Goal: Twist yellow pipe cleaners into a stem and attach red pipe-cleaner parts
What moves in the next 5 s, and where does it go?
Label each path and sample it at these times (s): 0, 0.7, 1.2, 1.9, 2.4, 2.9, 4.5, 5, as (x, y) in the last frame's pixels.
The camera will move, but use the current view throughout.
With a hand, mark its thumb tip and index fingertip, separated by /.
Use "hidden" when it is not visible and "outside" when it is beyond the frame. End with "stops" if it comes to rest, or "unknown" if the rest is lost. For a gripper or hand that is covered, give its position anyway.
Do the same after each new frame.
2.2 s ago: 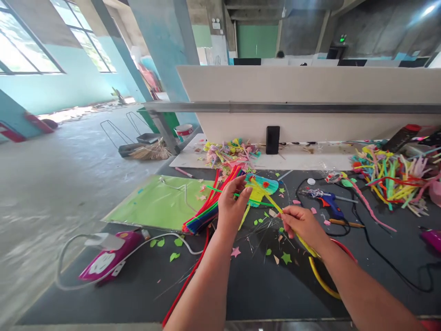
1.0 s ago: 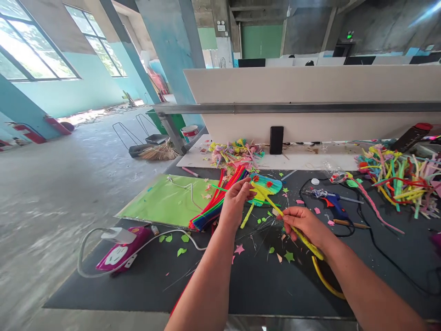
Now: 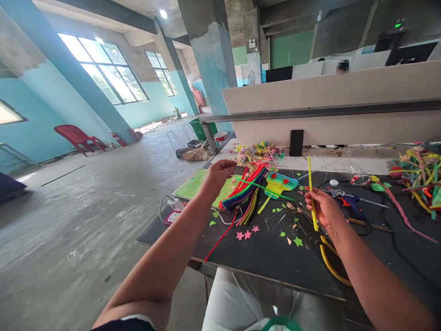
twisted yellow pipe-cleaner stem: (312, 195) (309, 196) (308, 196) (308, 194) (308, 192) (313, 190) (321, 184) (333, 182)
red pipe cleaner: hidden hidden hidden (247, 144) (299, 138) (295, 189) (310, 168) (327, 160)
yellow and turquoise pipe-cleaner fan with red flowers: (278, 184) (278, 184) (278, 184) (278, 184) (278, 184) (278, 184) (284, 183) (282, 169)
green pipe cleaner: (263, 188) (263, 188) (263, 188) (255, 193) (261, 196) (261, 196) (261, 196) hidden
right hand: (308, 193)/(307, 189) (306, 194)/(304, 191) (305, 195)/(304, 191) (305, 194)/(304, 189) (306, 191)/(304, 187) (318, 186)/(309, 188) (316, 189)/(316, 184) (331, 185)/(328, 179)

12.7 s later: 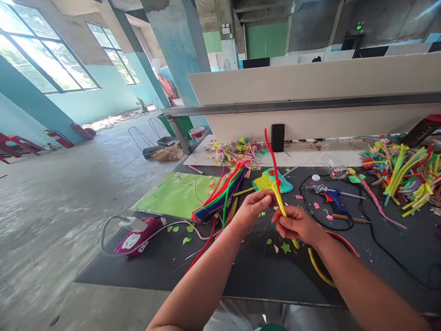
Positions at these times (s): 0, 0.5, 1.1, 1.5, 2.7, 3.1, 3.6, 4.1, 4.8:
twisted yellow pipe-cleaner stem: (284, 214) (277, 221) (271, 228) (259, 285) outside outside (273, 280) (277, 266) (274, 271)
red pipe cleaner: (274, 162) (237, 160) (170, 169) (175, 154) (153, 189) (163, 191) (262, 160) (233, 180) (235, 180)
left hand: (272, 200)/(278, 196) (255, 189)/(259, 192) (230, 203)/(232, 201) (240, 219)/(243, 218) (195, 249)/(204, 240) (186, 248)/(195, 239) (255, 209)/(258, 206) (246, 190)/(251, 193) (253, 198)/(257, 201)
right hand: (279, 218)/(274, 222) (275, 224)/(262, 221) (266, 227)/(258, 228) (295, 227)/(290, 218) outside (277, 315)/(275, 311) (268, 215)/(267, 213) (266, 209)/(266, 210) (259, 214)/(260, 212)

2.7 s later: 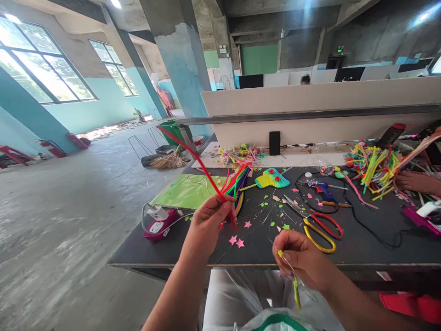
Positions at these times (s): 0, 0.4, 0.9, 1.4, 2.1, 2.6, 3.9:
twisted yellow pipe-cleaner stem: (292, 278) (281, 262) (278, 235) (280, 230) stops
red pipe cleaner: (203, 167) (202, 173) (266, 154) (243, 172) (245, 172) (243, 174) (239, 173)
left hand: (230, 204)/(233, 202) (220, 210)/(223, 207) (263, 188)/(264, 189) (254, 178)/(257, 183) (259, 184)/(262, 188) stops
right hand: (283, 257)/(281, 254) (283, 241)/(281, 243) (272, 193)/(271, 193) (269, 192)/(269, 194) (264, 197)/(264, 197) stops

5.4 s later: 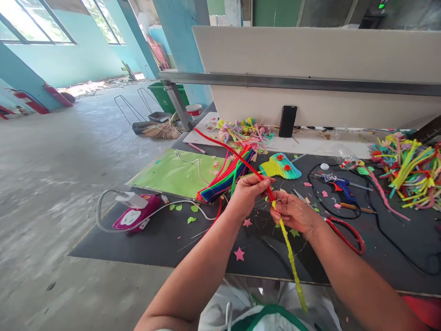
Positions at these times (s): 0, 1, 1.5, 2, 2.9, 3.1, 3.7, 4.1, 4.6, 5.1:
twisted yellow pipe-cleaner stem: (289, 252) (293, 252) (294, 255) (297, 262) (294, 257) (294, 258) (291, 260) (288, 262) (287, 264) (287, 256)
red pipe cleaner: (238, 155) (236, 156) (235, 155) (221, 146) (270, 277) (276, 272) (254, 269) (251, 259) (250, 264) (244, 267)
left hand: (270, 181)/(271, 185) (270, 181)/(272, 182) (271, 181)/(272, 185) (280, 187)/(282, 185) (280, 190)/(281, 187) (290, 191)/(284, 191) (287, 198)/(284, 195) (282, 199)/(279, 198) (284, 197)/(279, 195) (284, 208)/(281, 208)
right hand: (276, 205)/(270, 201) (276, 204)/(274, 200) (275, 201)/(276, 198) (275, 197)/(277, 201) (290, 195)/(286, 196) (287, 197)/(286, 198) (283, 197)/(281, 198) (283, 203)/(283, 203) (282, 202)/(285, 202) (292, 197)/(290, 196)

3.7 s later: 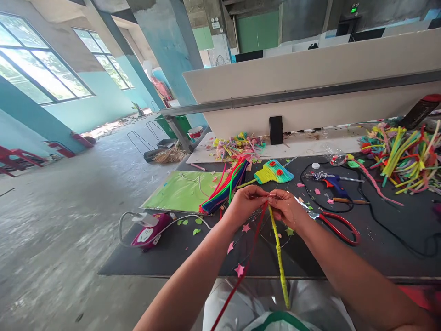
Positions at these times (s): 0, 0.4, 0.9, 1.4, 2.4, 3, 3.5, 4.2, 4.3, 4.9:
twisted yellow pipe-cleaner stem: (279, 254) (276, 255) (275, 257) (273, 250) (282, 252) (327, 237) (313, 263) (295, 248) (293, 251) (294, 262)
red pipe cleaner: (247, 264) (244, 256) (242, 260) (236, 262) (277, 271) (320, 255) (288, 273) (265, 252) (260, 271) (280, 286)
left hand: (270, 199)/(269, 197) (268, 201)/(266, 200) (266, 198)/(265, 198) (267, 207)/(266, 208) (248, 198)/(252, 198) (251, 267)/(267, 266) (241, 208)/(251, 203) (277, 196)/(283, 194) (282, 193)/(292, 190) (279, 209)/(284, 209)
right hand: (268, 198)/(268, 200) (267, 204)/(269, 204) (266, 203)/(271, 203) (274, 197)/(274, 197) (283, 188)/(282, 190) (347, 171)/(346, 171) (327, 195)/(324, 193) (299, 194)/(298, 193) (294, 197)/(294, 195) (282, 213)/(287, 211)

